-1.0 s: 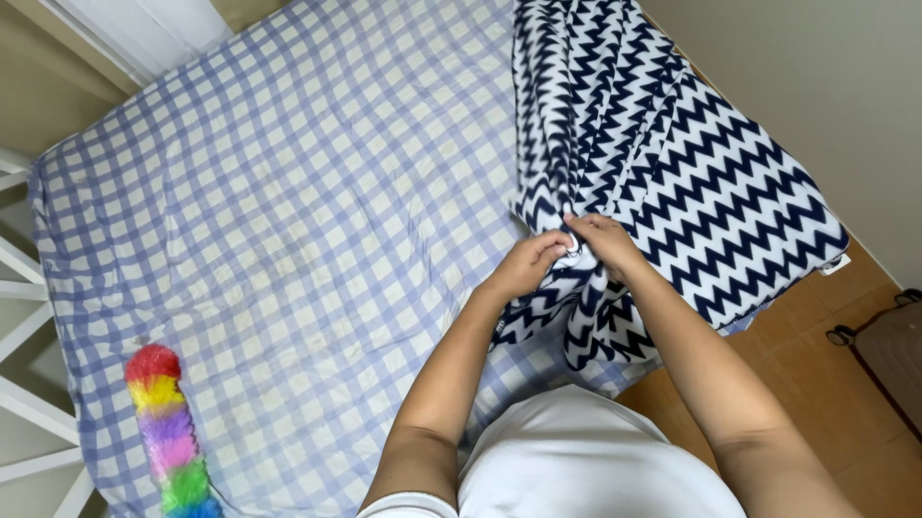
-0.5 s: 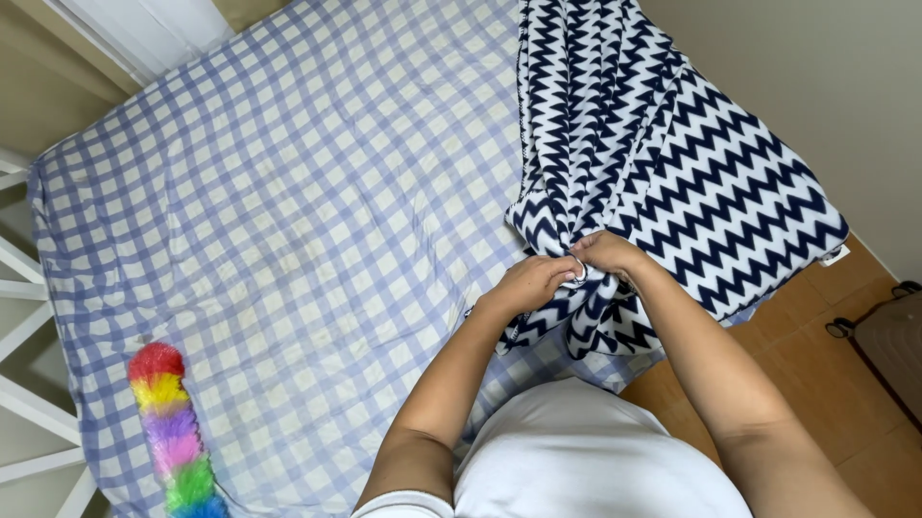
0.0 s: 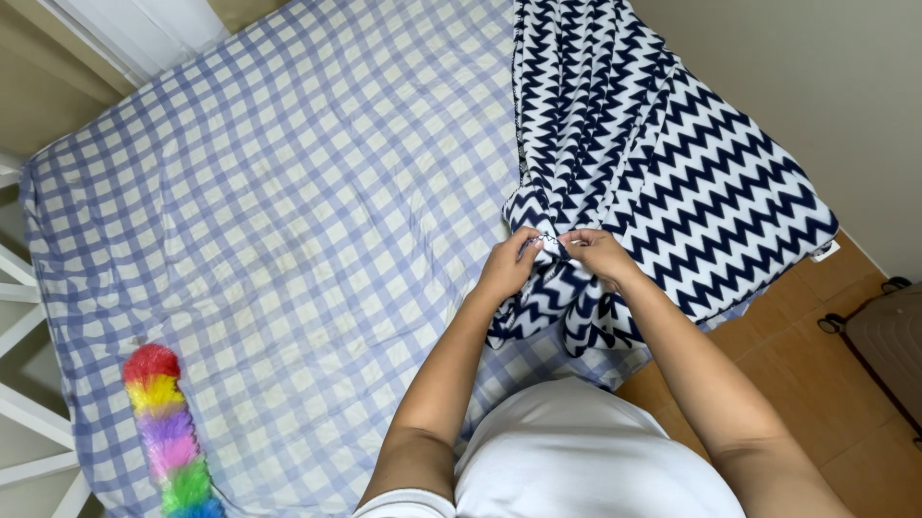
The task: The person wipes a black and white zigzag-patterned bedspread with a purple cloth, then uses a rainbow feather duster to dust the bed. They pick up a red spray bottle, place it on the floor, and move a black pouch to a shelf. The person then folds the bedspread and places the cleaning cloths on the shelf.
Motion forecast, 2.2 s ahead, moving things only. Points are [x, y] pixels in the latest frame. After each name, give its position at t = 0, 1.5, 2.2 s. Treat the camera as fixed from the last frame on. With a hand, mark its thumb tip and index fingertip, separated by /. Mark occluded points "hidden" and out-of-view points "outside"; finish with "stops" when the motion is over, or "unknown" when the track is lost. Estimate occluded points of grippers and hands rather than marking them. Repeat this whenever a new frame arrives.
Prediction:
right hand: [564, 239]/[562, 238] [543, 274]/[543, 269] [561, 235]/[556, 236]

